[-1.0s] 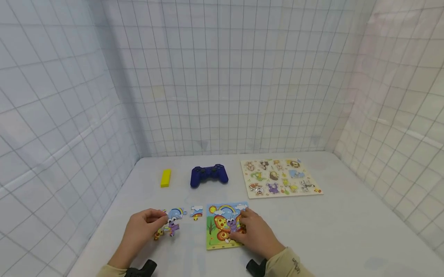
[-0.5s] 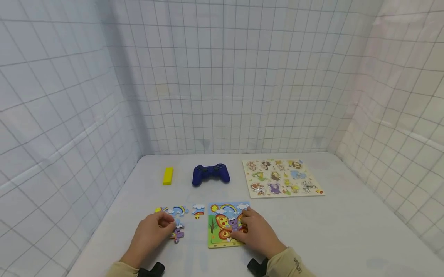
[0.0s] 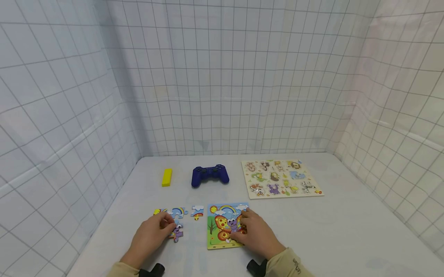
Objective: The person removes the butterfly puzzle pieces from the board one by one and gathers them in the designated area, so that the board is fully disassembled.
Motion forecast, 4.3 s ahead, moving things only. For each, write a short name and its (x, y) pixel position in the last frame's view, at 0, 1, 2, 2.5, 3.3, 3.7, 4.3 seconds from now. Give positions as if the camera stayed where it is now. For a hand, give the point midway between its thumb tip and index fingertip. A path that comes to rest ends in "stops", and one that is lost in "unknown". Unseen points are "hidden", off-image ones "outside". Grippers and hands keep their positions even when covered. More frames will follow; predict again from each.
left hand: (167, 225) (168, 225) (205, 218) (226, 224) (230, 224) stops

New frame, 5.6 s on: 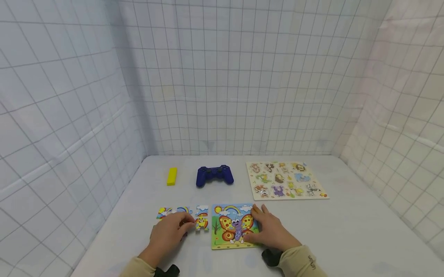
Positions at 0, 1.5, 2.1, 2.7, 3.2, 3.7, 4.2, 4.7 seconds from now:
left hand: (187, 224) (190, 224) (212, 240) (213, 238) (213, 236) (213, 236) (212, 232) (201, 229)

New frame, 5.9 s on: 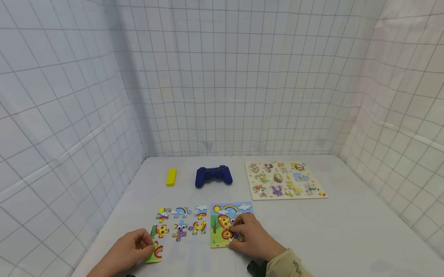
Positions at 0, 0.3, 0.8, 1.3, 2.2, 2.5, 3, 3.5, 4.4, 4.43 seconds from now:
purple butterfly body puzzle piece: (234, 236) (234, 236) (234, 236) (234, 236) (234, 236) (234, 236) (234, 236) (235, 232) (177, 252) (177, 252)
left hand: (146, 247) (148, 246) (146, 246) (146, 246) (219, 235) (221, 236) (221, 235) (222, 232) (163, 249) (163, 249)
right hand: (220, 237) (220, 237) (219, 238) (220, 240) (234, 229) (233, 235) (232, 234) (230, 231) stops

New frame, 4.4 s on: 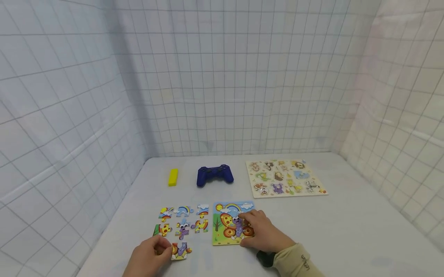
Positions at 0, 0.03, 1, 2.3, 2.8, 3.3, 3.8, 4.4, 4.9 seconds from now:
corner puzzle piece with round orange wing: (249, 234) (249, 234) (249, 234) (249, 234) (249, 234) (250, 234) (248, 233) (200, 244) (201, 244)
left hand: (166, 248) (166, 248) (172, 250) (236, 230) (238, 230) (238, 227) (235, 227) (191, 238) (192, 241)
right hand: (231, 230) (231, 230) (230, 230) (244, 209) (245, 211) stops

